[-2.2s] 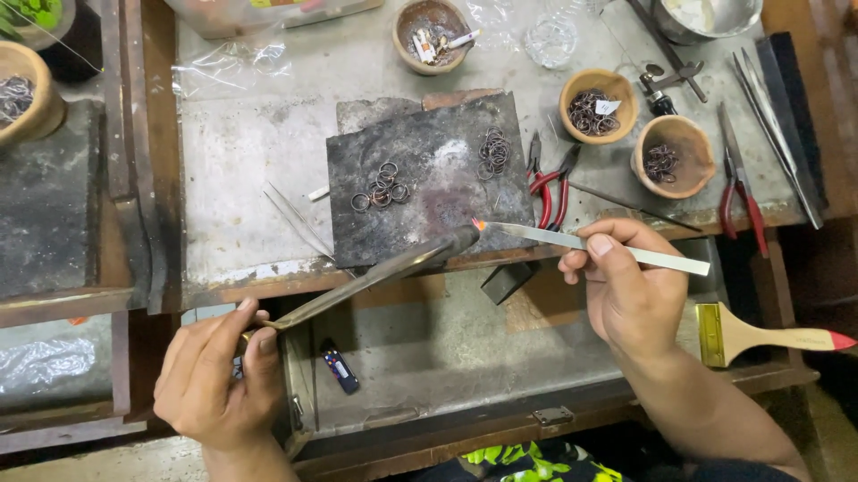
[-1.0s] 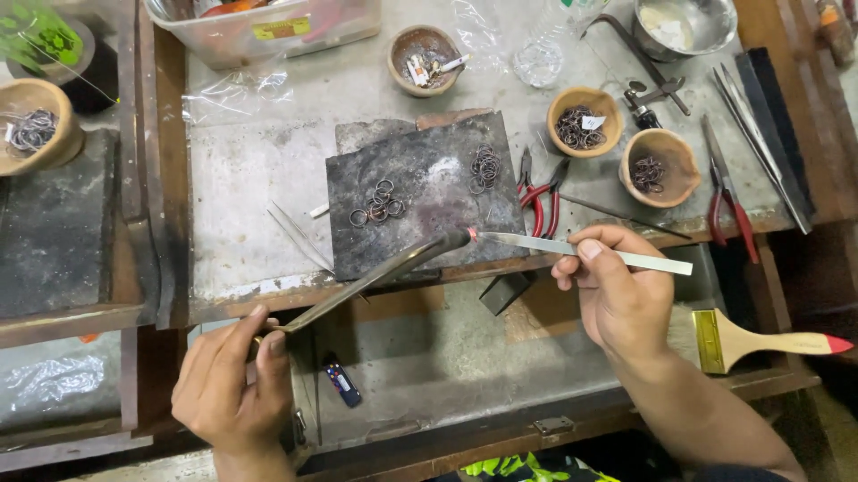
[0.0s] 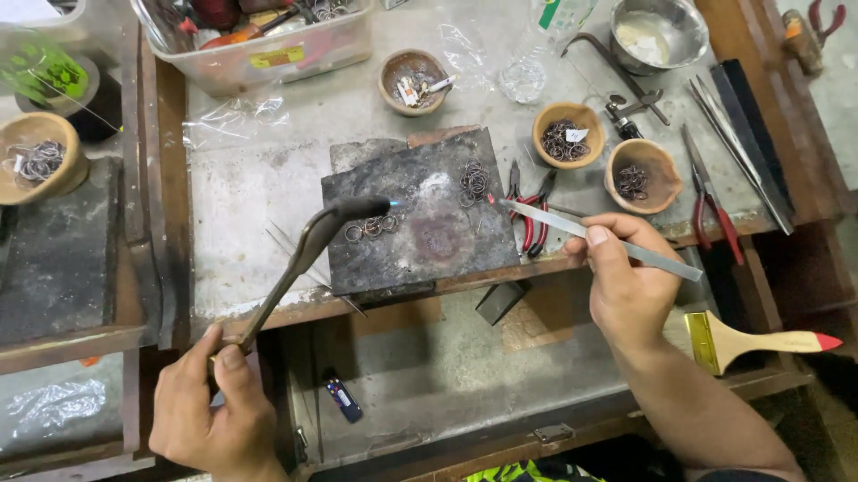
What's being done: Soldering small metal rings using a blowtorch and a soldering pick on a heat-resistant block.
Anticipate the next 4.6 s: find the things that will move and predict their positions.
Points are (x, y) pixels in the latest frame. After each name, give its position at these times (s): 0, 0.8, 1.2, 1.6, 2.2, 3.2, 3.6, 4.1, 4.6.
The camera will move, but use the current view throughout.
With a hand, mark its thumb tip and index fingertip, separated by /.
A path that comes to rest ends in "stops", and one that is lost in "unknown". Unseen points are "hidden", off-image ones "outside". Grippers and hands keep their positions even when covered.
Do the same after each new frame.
gas blowtorch: (292, 272) (267, 263) (230, 270) (209, 270) (218, 264) (333, 277) (328, 264) (327, 270) (304, 261)
flat steel tweezers: (598, 237) (591, 233) (531, 273) (462, 202) (486, 283) (552, 268) (564, 267) (560, 271) (543, 283)
small metal ring: hidden hidden hidden hidden hidden (451, 249) (451, 249) (451, 249) (456, 222)
left hand: (220, 347)/(213, 328) (199, 348)/(194, 332) (176, 356)/(173, 341) (163, 356)/(160, 341) (168, 354)/(161, 339) (253, 336)/(249, 321) (253, 332)/(247, 317) (252, 335)/(245, 318) (230, 335)/(225, 322)
right hand: (596, 229)/(587, 224) (581, 227)/(579, 215) (515, 274)/(518, 262) (445, 202)/(445, 195) (468, 285)/(473, 277) (538, 269)/(537, 261) (555, 268)/(553, 255) (549, 272)/(547, 263) (530, 293)/(532, 281)

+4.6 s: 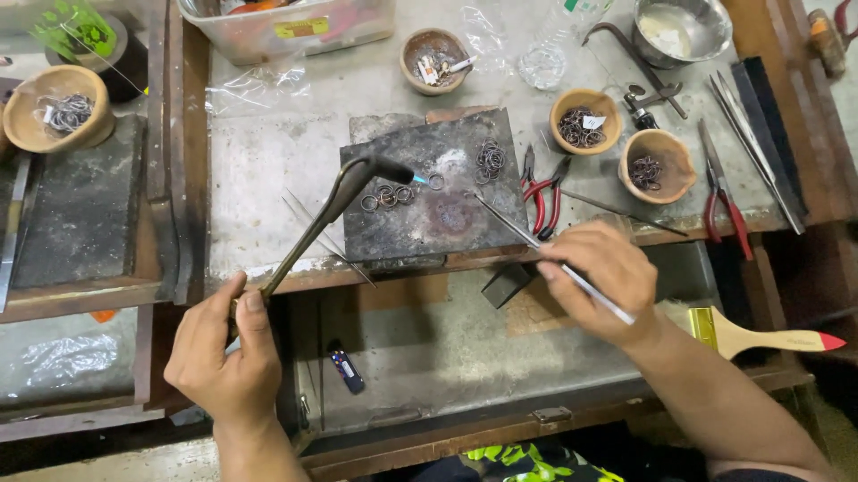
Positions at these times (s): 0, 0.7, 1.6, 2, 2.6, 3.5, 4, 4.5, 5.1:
gas blowtorch: (319, 225) (315, 229) (341, 230) (356, 238) (376, 230) (357, 236) (351, 237) (357, 238) (365, 234)
flat steel tweezers: (554, 258) (565, 240) (555, 273) (568, 276) (546, 277) (545, 271) stops
small metal ring: (471, 195) (467, 200) (467, 213) (465, 212) (465, 211) (457, 212) stops
left hand: (245, 291)/(239, 279) (241, 294)/(235, 282) (269, 289)/(260, 278) (278, 293)/(274, 281) (301, 286)/(291, 279) (282, 289)/(273, 276) (273, 288)/(269, 275) (283, 287)/(275, 278) (290, 287)/(281, 274)
right hand: (540, 267)/(543, 256) (555, 237)/(552, 227) (538, 284)/(544, 271) (557, 280)/(558, 267) (533, 279)/(538, 271) (534, 274)/(538, 264) (526, 276)/(531, 267) stops

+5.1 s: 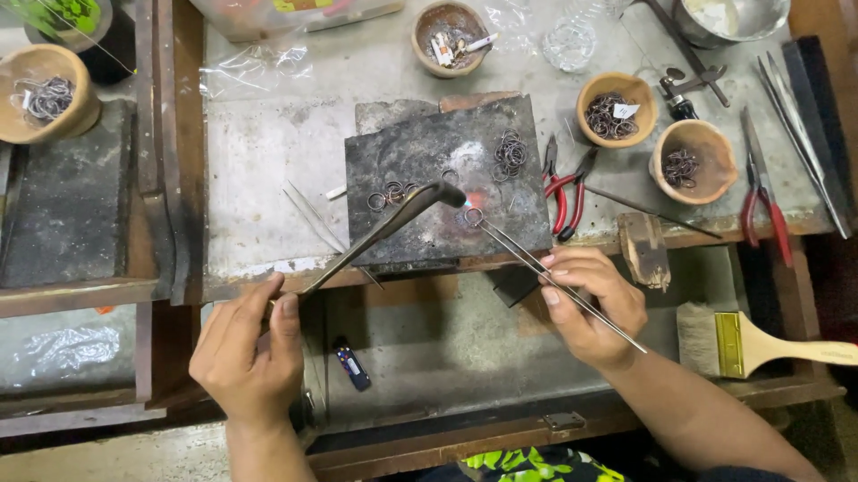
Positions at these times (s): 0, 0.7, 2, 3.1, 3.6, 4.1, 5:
gas blowtorch: (371, 238) (359, 240) (355, 245) (345, 244) (358, 253) (337, 239) (343, 241)
left hand: (290, 297)/(281, 281) (272, 296)/(268, 285) (268, 302)/(266, 288) (255, 304)/(250, 288) (267, 303)/(263, 289) (252, 299)/(246, 283) (258, 297)/(256, 283)

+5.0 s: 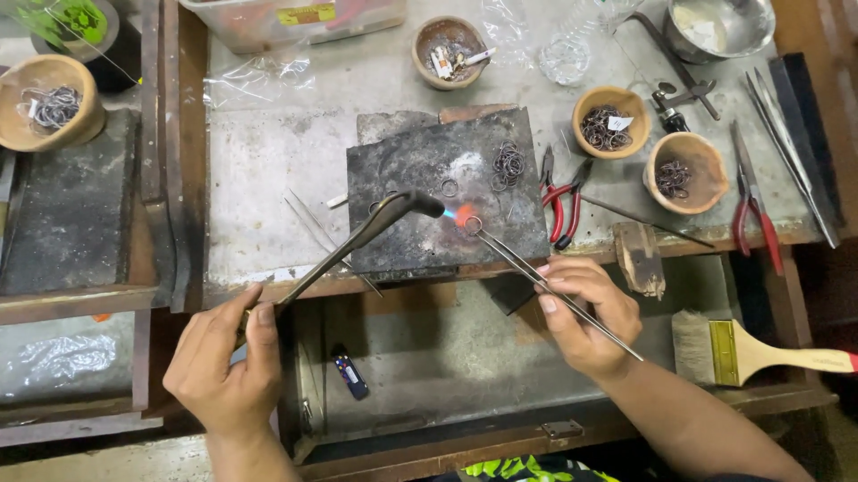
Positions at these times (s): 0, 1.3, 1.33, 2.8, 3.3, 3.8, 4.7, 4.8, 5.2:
gas blowtorch: (345, 249) (382, 247) (381, 248) (365, 251) (365, 250) (351, 249) (297, 233) (297, 234) (362, 260)
flat steel tweezers: (559, 295) (561, 296) (562, 297) (558, 296) (559, 297) (582, 292) (588, 289) (595, 282) (597, 262)
short piece of solder wire: (509, 210) (509, 210) (509, 210) (509, 210) (509, 210) (509, 210) (509, 210) (510, 215) (494, 237)
left hand: (260, 304)/(258, 291) (297, 303)/(292, 290) (297, 302)/(292, 289) (281, 303)/(277, 292) (282, 301)/(279, 292) (266, 304)/(264, 293) (221, 312)/(223, 295) (222, 312)/(224, 295) (270, 309)/(269, 297)
right hand: (545, 299)/(549, 286) (549, 299)/(551, 286) (549, 299)/(552, 286) (545, 297)/(548, 287) (546, 300)/(549, 289) (566, 288)/(571, 280) (570, 280)/(576, 271) (577, 273)/(581, 265) (597, 260)/(589, 254)

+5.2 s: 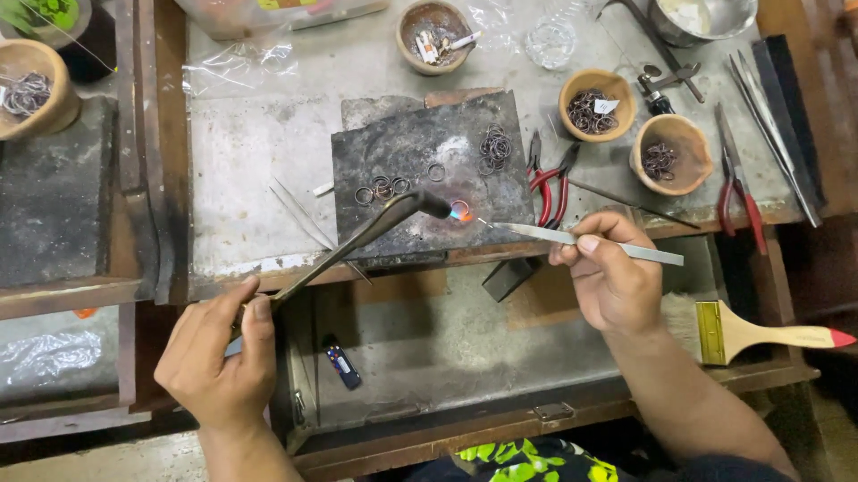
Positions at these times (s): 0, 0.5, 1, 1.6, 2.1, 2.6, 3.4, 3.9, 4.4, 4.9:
left hand: (256, 295)/(255, 284) (258, 300)/(257, 286) (273, 296)/(263, 278) (261, 295)/(251, 282) (282, 295)/(269, 277) (276, 299)/(267, 281) (255, 298)/(245, 279) (261, 300)/(253, 282) (269, 299)/(262, 281) (270, 297)/(263, 280)
right hand: (584, 241)/(577, 235) (572, 249)/(566, 242) (566, 253)/(562, 244) (568, 253)/(565, 244) (567, 255)/(563, 246) (569, 255)/(566, 245) (567, 252)/(563, 243) stops

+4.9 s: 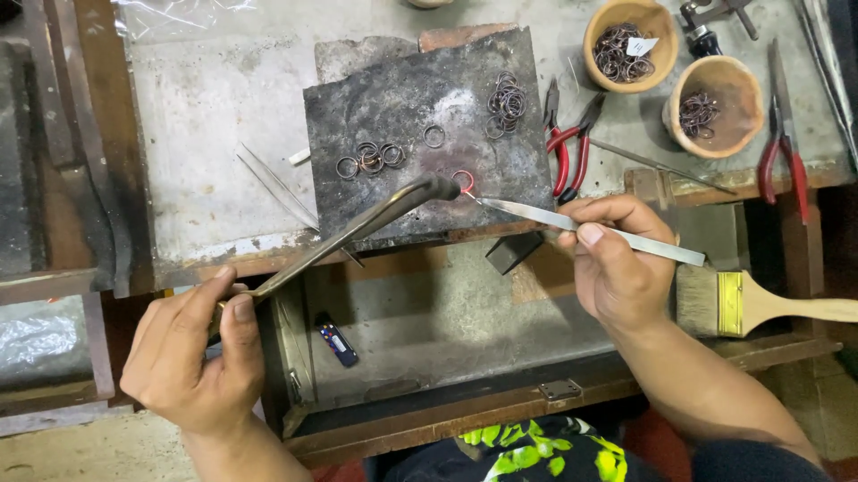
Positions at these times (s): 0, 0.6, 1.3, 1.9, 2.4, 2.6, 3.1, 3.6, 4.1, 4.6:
gas blowtorch: (341, 237) (344, 238) (339, 234) (224, 200) (229, 206) (228, 207) (247, 215) (242, 202) (193, 193) (210, 198)
flat steel tweezers: (593, 230) (595, 230) (617, 230) (627, 229) (605, 188) (604, 174) (593, 166) (674, 157) (593, 177) (559, 226)
small metal ring: (463, 181) (463, 181) (463, 181) (463, 181) (463, 181) (461, 178) (462, 174) (511, 104) hidden hidden
short piece of solder wire: (471, 195) (474, 194) (500, 172) (495, 162) (495, 162) (495, 162) (495, 162) (495, 162) (495, 162) hidden
left hand: (237, 299)/(229, 275) (244, 293)/(236, 274) (236, 296)/(230, 273) (145, 311)/(140, 284) (140, 320)/(140, 291) (141, 318)/(139, 290) (155, 312)/(152, 285) (155, 306)/(152, 283) (121, 311)/(122, 286) (128, 315)/(127, 288)
right hand: (584, 228)/(580, 219) (589, 227)/(581, 217) (607, 227)/(606, 214) (593, 227)/(599, 208) (568, 184)/(563, 170) (579, 168)/(566, 159) (576, 162)/(566, 157) (637, 140)/(636, 126) (561, 172)/(567, 153) (533, 222)/(533, 209)

